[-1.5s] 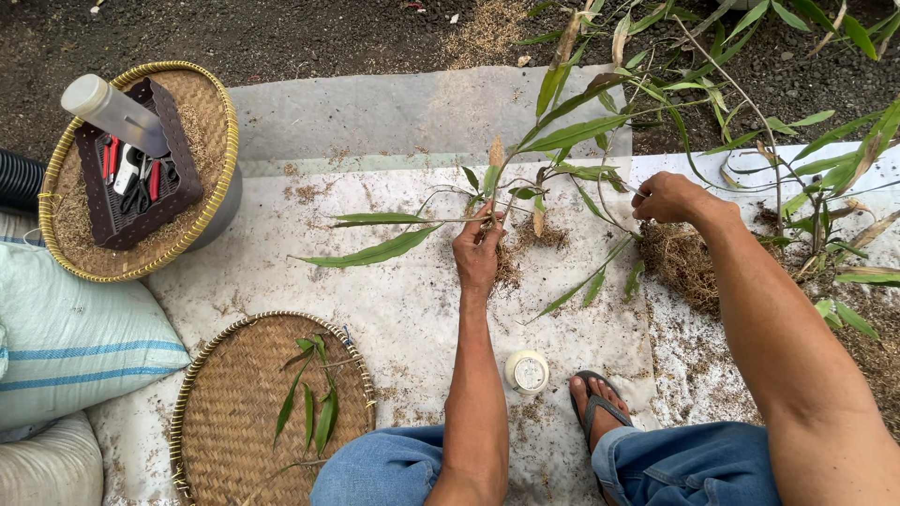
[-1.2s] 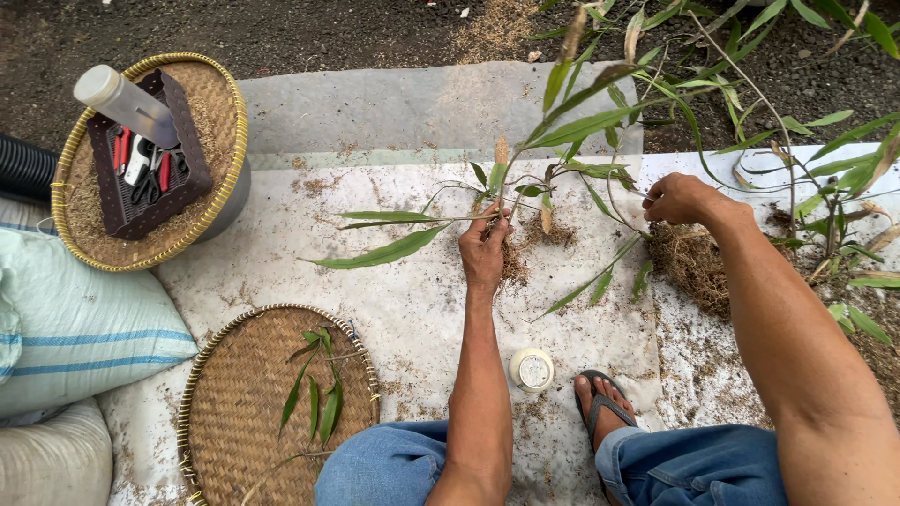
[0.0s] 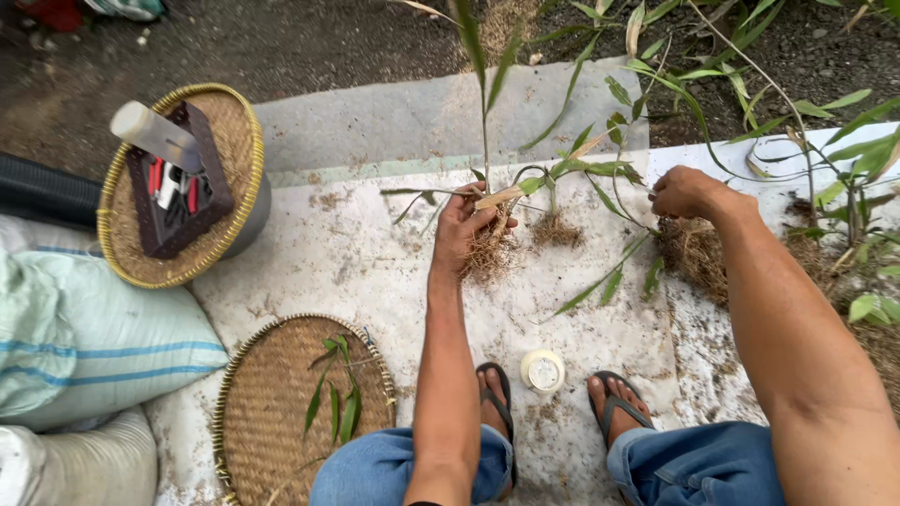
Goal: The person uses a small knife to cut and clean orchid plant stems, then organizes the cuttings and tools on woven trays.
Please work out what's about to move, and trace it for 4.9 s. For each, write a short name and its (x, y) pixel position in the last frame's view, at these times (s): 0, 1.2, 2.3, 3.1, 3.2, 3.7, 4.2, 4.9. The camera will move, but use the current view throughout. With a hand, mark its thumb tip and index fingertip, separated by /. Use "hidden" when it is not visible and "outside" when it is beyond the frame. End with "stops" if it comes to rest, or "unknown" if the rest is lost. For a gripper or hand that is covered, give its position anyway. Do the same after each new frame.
leafy orchid cutting with small root ball and dry tan sheath: (488, 197) (427, 267) (387, 294) (380, 288) (380, 294) (396, 295) (398, 285) (391, 277)
branching orchid cutting with fibrous root ball: (554, 201) (548, 210) (524, 234) (537, 216) (533, 206) (533, 176) (500, 189) (553, 148)
small black-handled knife: hidden hidden (543, 220) hidden hidden hidden (531, 166) (593, 174)
left hand: (495, 220)/(487, 197) (438, 269)/(429, 263) (399, 296)/(396, 294) (395, 286)/(392, 291) (396, 292)/(391, 293) (406, 301)/(393, 286) (412, 301)/(400, 291) (547, 155)/(551, 131)
right hand: (668, 215)/(652, 207) (559, 212)/(560, 207) (527, 224)/(532, 228) (553, 195)/(555, 199) (536, 174)/(532, 190) (533, 154)/(539, 161) (516, 171)/(518, 184) (553, 134)/(575, 137)

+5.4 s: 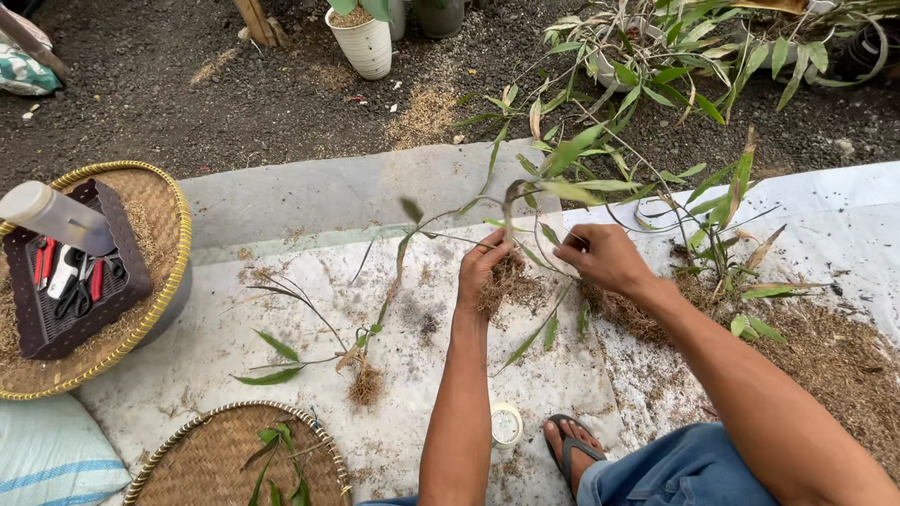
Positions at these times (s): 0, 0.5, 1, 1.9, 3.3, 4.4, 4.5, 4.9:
branching orchid cutting with fibrous root ball: (509, 246) (492, 241) (486, 242) (505, 240) (733, 370) (749, 406) (742, 404) (750, 409)
small black-handled knife: (579, 243) (639, 221) (681, 238) (534, 258) hidden hidden hidden hidden
left hand: (511, 255)/(509, 240) (498, 268)/(491, 230) (488, 257)/(487, 238) (519, 245)/(511, 229) (759, 393)/(748, 375) (750, 428)/(751, 418) stops
right hand: (555, 263)/(566, 267) (614, 240)/(616, 245) (662, 257)/(660, 261) (514, 283)/(520, 255) (753, 417)/(758, 422) (761, 456)/(759, 451) (794, 457)/(795, 452) (778, 455)/(769, 452)

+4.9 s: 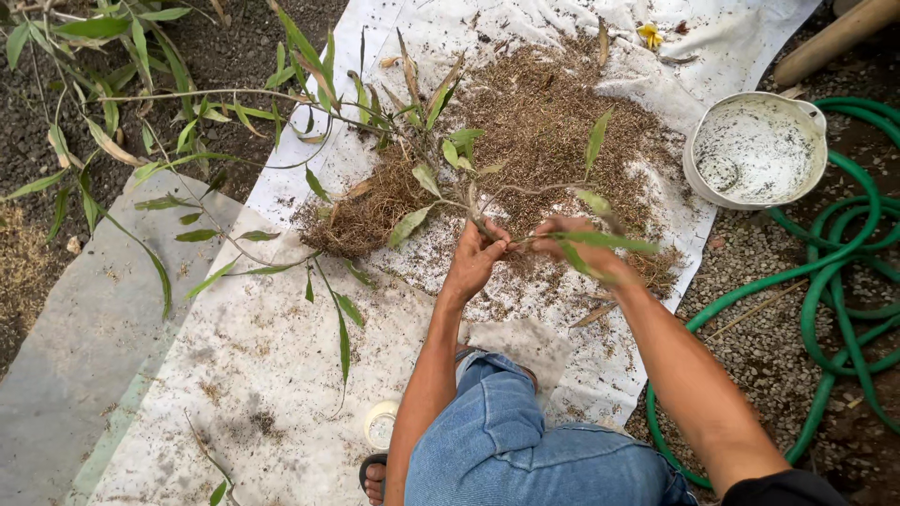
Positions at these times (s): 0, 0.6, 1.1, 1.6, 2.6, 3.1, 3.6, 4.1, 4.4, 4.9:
branching orchid cutting with fibrous root ball: (492, 232) (496, 237) (498, 237) (501, 228) (487, 223) (484, 231) (490, 219) (489, 220) (471, 212) (498, 213)
small black-handled knife: hidden (609, 222) (601, 207) (595, 191) (579, 216) (570, 213) (571, 214) (572, 215) (647, 189) hidden
left hand: (505, 248)/(498, 233) (509, 259)/(508, 258) (505, 256)/(511, 260) (507, 245)/(505, 251) (505, 240)/(492, 249) (507, 222)/(508, 222) (510, 223)/(507, 223) (503, 227)/(501, 225) (490, 212)/(488, 213) (508, 209)/(502, 218)
right hand: (530, 251)/(529, 247) (574, 226)/(579, 221) (571, 198)/(572, 199) (574, 176)/(569, 179) (552, 188)/(554, 186) (542, 199)/(546, 194) (531, 218)/(531, 203) (545, 216)/(539, 213) (621, 177)/(620, 175) (516, 227)/(518, 225)

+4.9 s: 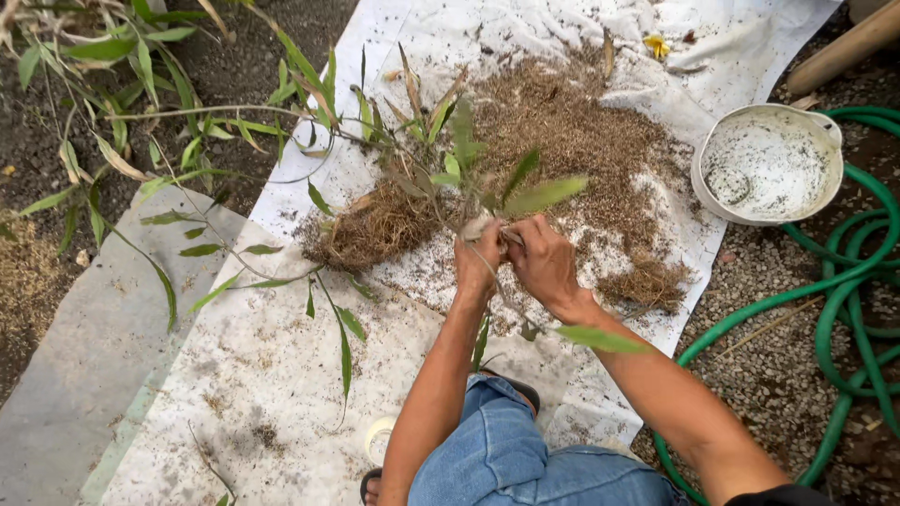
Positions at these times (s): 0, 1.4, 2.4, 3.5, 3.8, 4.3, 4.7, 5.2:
branching orchid cutting with fibrous root ball: (492, 229) (482, 237) (504, 254) (510, 258) (496, 265) (501, 257) (497, 263) (496, 264)
small black-handled knife: hidden hidden (542, 314) (535, 271) (596, 267) (564, 314) (552, 302) (559, 306)
left hand: (502, 225)/(497, 233) (501, 230)/(497, 216) (506, 247)/(505, 221) (511, 258)/(506, 233) (488, 250)/(482, 227) (499, 247)/(502, 230) (500, 249)/(505, 234) (489, 254)/(491, 234)
right hand: (511, 243)/(512, 241) (583, 217)/(565, 210) (528, 275)/(539, 237) (524, 264)/(528, 239) (607, 228)/(610, 201) (535, 277)/(528, 239) stops

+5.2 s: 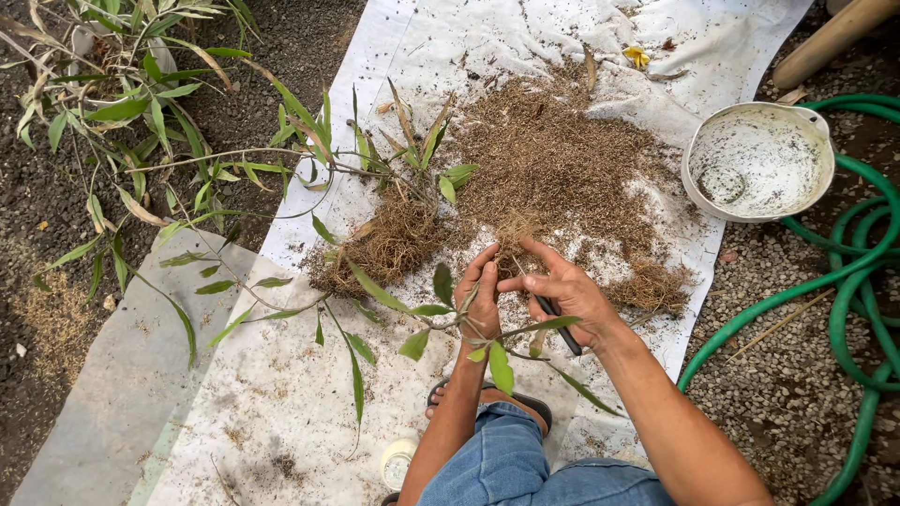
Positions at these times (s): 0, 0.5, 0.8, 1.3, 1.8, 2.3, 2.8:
small black-handled knife: (555, 318) (556, 319) (556, 319) (564, 320) (566, 315) (592, 278) (588, 257)
left hand: (486, 272)/(487, 252) (493, 279)/(497, 260) (497, 279)/(498, 259) (498, 275)/(496, 256) (504, 273)/(504, 254) (510, 280)/(513, 265) (502, 271)/(504, 259)
right hand: (527, 289)/(523, 252) (532, 284)/(524, 249) (534, 282)/(524, 255) (531, 293)/(524, 258) (537, 285)/(527, 260) (575, 251)/(567, 231) (590, 280)/(569, 240)

